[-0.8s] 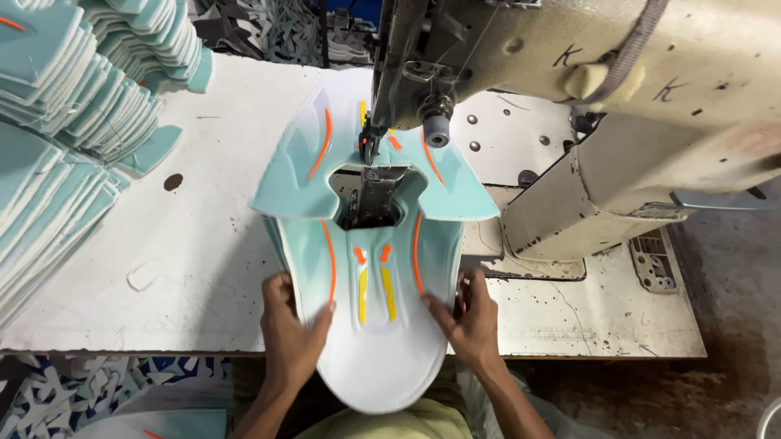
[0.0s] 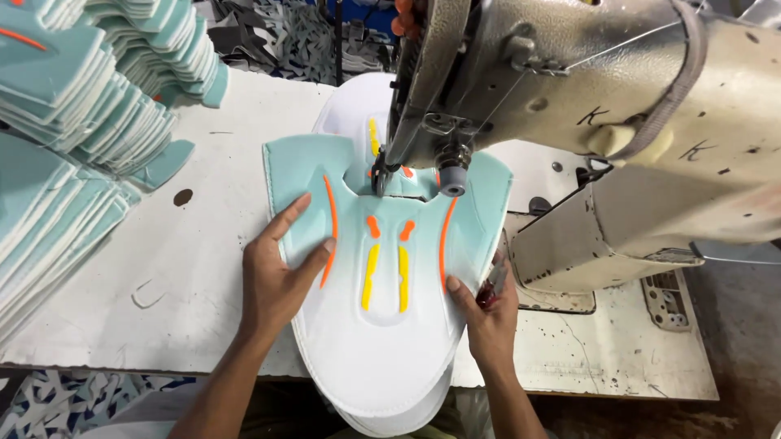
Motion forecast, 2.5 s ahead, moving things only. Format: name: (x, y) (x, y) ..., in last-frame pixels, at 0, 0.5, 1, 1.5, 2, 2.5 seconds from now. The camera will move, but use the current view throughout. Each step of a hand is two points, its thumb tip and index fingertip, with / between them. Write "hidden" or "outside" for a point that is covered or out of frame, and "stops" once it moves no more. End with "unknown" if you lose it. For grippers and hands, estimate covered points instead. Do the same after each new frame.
mint and white shoe upper: (384, 280) (380, 239) (390, 222) (387, 205) stops
mint and white shoe upper: (369, 134) (369, 134) (369, 134) (358, 124) (355, 34) (348, 75)
red-handled thread snips: (492, 287) (486, 254) (495, 218) (484, 175) (499, 187) (513, 197)
left hand: (332, 244)/(307, 197) (333, 199)/(315, 158) (338, 189)/(315, 151) (290, 142)/(298, 137) (321, 67)/(323, 50) (264, 110)/(229, 98)
right hand: (450, 277)/(476, 246) (443, 248)/(462, 225) (454, 213)/(467, 195) (476, 184)/(486, 161) (402, 144)/(396, 125) (477, 192)/(493, 178)

